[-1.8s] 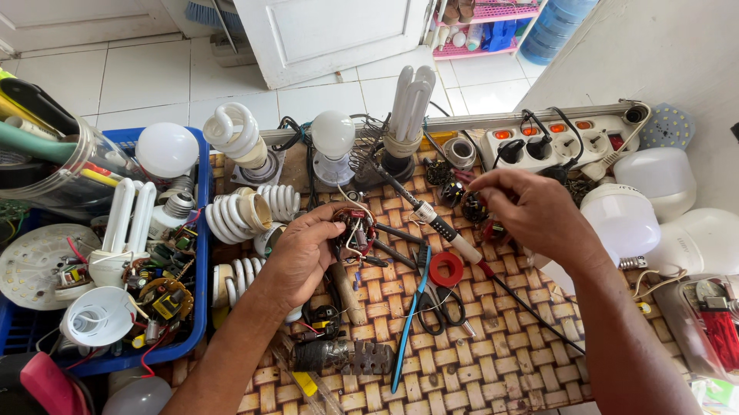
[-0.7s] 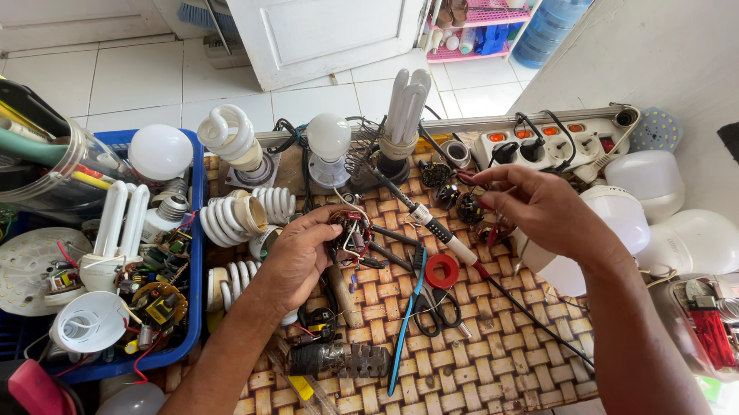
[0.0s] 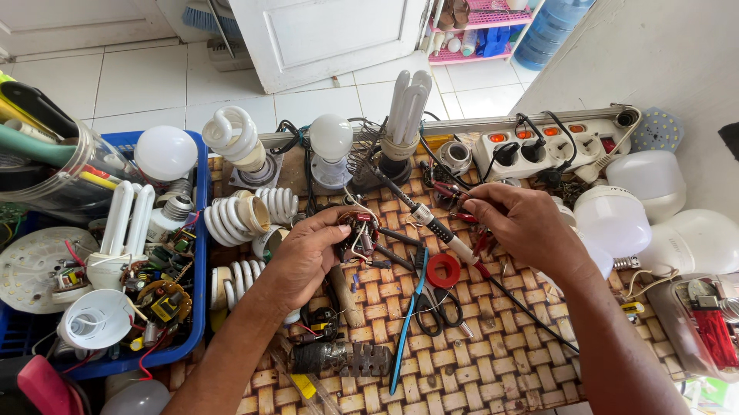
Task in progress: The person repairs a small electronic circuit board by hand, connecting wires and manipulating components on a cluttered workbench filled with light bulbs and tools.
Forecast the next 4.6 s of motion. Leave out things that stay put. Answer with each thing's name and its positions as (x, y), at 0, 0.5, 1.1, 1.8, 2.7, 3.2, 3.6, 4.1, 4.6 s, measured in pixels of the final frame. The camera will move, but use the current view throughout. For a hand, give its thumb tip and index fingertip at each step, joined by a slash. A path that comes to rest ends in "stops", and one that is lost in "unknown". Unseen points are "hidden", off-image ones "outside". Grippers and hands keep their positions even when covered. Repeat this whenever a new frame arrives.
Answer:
bunch of thin wires with red alligator clips: (464, 205) (487, 202) (482, 219) (485, 212) (491, 202) (496, 191) (498, 194) (496, 204) (492, 207)
left hand: (349, 231)/(366, 210) (353, 229)/(370, 211) (354, 236)/(374, 218) stops
right hand: (472, 205)/(465, 198) (507, 187)/(498, 178) (503, 237)/(477, 195) (521, 208)/(497, 193) (494, 198)/(494, 204) (504, 183)/(504, 189) (507, 189)/(505, 188) (506, 198)/(496, 194) (496, 214)/(490, 205)

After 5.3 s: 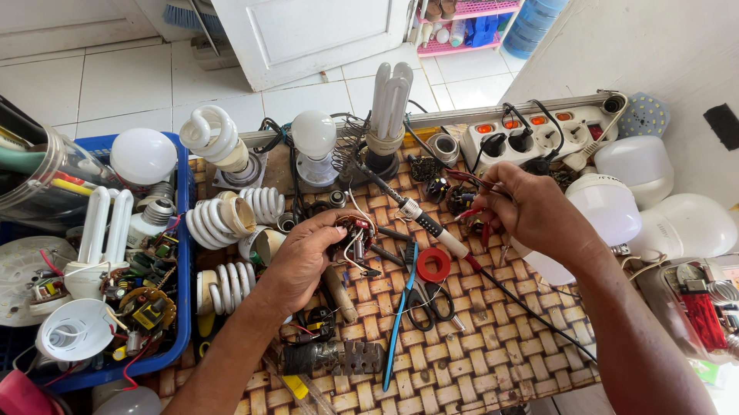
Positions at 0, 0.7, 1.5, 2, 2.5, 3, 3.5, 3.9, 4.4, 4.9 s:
small round circuit board with white wires: (356, 239) (355, 239) (355, 238) (372, 270) (374, 272) stops
bunch of thin wires with red alligator clips: (475, 196) (469, 201) (455, 219) (455, 220) (454, 220) (463, 215) (483, 205) (483, 197) (475, 203) (480, 206)
left hand: (346, 231)/(363, 215) (345, 232)/(364, 215) (346, 230)/(364, 216) (374, 273)/(395, 256) (425, 233)/(436, 221) (438, 215)/(447, 217) (444, 207)/(454, 210) (434, 210)/(442, 210) (429, 195)/(436, 192) (421, 192)/(428, 193)
right hand: (486, 197)/(480, 193) (476, 193)/(463, 194) (486, 227)/(454, 215) (459, 207)/(453, 206) (471, 220)/(464, 211) (477, 227)/(473, 223) (504, 212)/(499, 206) (502, 204)/(494, 200) (498, 219)/(491, 205) (497, 236)/(490, 207)

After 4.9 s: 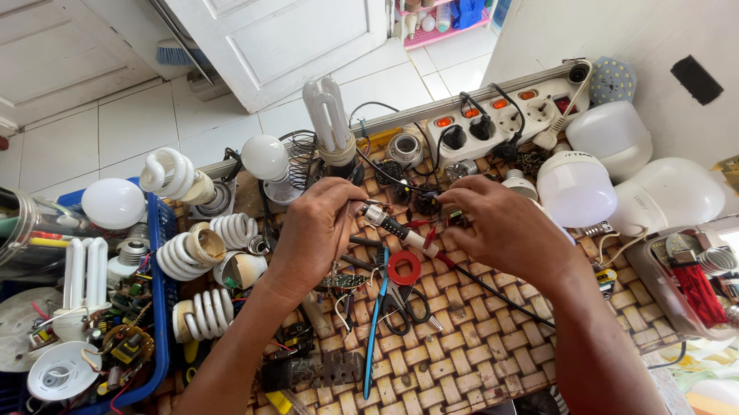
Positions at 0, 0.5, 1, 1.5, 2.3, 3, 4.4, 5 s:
small round circuit board with white wires: (345, 282) (345, 282) (345, 284) (345, 286) (328, 262) (322, 259) stops
bunch of thin wires with red alligator clips: (425, 205) (394, 206) (374, 235) (402, 230) (405, 220) (388, 215) (374, 217) (378, 213)
left hand: (361, 201)/(368, 200) (377, 206)/(387, 197) (362, 243)/(369, 234) (334, 285)/(337, 277) (299, 247)/(314, 230) (286, 240)/(308, 230) (280, 241)/(297, 228) (284, 238)/(301, 230)
right hand: (447, 233)/(439, 204) (405, 216)/(403, 210) (371, 265)/(373, 267) (393, 253)/(384, 254) (386, 257)/(382, 247) (362, 252)/(356, 245) (339, 255)/(337, 247) (345, 244)/(343, 237)

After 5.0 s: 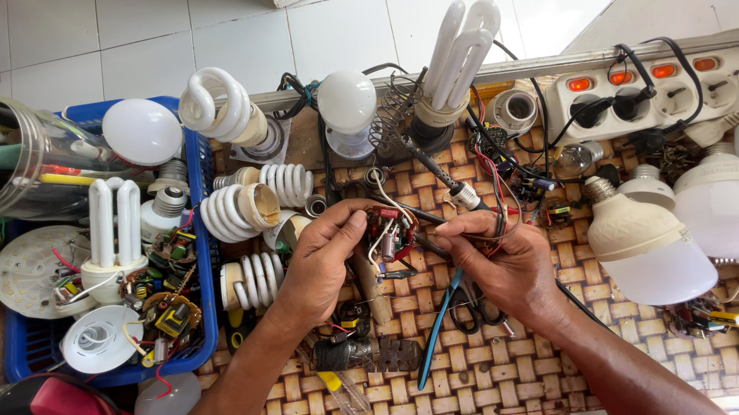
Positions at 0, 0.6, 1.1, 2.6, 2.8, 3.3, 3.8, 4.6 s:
small round circuit board with white wires: (389, 234) (387, 232) (386, 231) (396, 257) (403, 262) (376, 241) (384, 243) (386, 246)
bunch of thin wires with red alligator clips: (499, 205) (490, 205) (494, 203) (466, 205) (465, 206) (502, 205) (508, 204) (496, 213)
left hand: (364, 211)/(385, 203) (359, 213)/(380, 205) (356, 215)/(376, 203) (383, 248)/(381, 244) (391, 257)/(387, 252) (349, 220)/(358, 218) (363, 214)/(385, 218) (368, 211)/(389, 222)
right hand: (443, 235)/(443, 227) (437, 242)/(436, 234) (443, 241)/(438, 235) (415, 246)/(413, 233) (419, 244)/(416, 232) (457, 248)/(443, 231) (451, 246)/(444, 231) (435, 256)/(432, 246)

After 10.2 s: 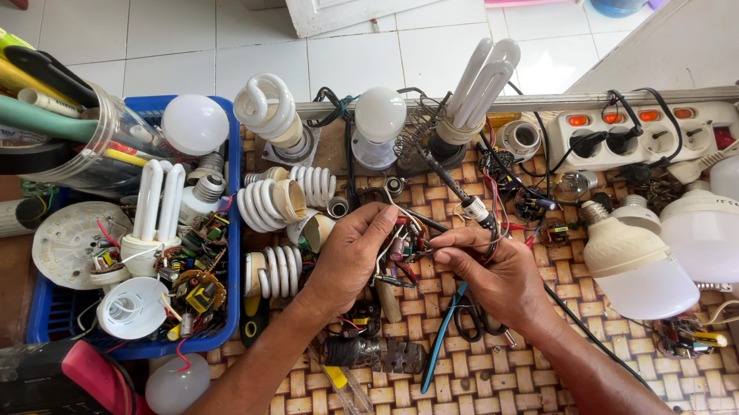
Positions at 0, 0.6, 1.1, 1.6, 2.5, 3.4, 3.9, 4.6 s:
bunch of thin wires with red alligator clips: (494, 219) (490, 219) (498, 216) (495, 217) (499, 218) (493, 213) (484, 203) (506, 209)
left hand: (391, 206)/(405, 221) (390, 205)/(403, 220) (427, 238)/(423, 229) (431, 255)/(429, 240) (414, 213)/(416, 217) (403, 211)/(405, 212) (396, 211)/(399, 210) (397, 209)/(393, 225)
right hand: (442, 249)/(439, 240) (434, 256)/(434, 243) (441, 252)/(438, 241) (435, 261)/(434, 239) (448, 242)/(447, 236) (467, 268)/(459, 244) (500, 268)/(475, 242) (578, 216)/(550, 196)

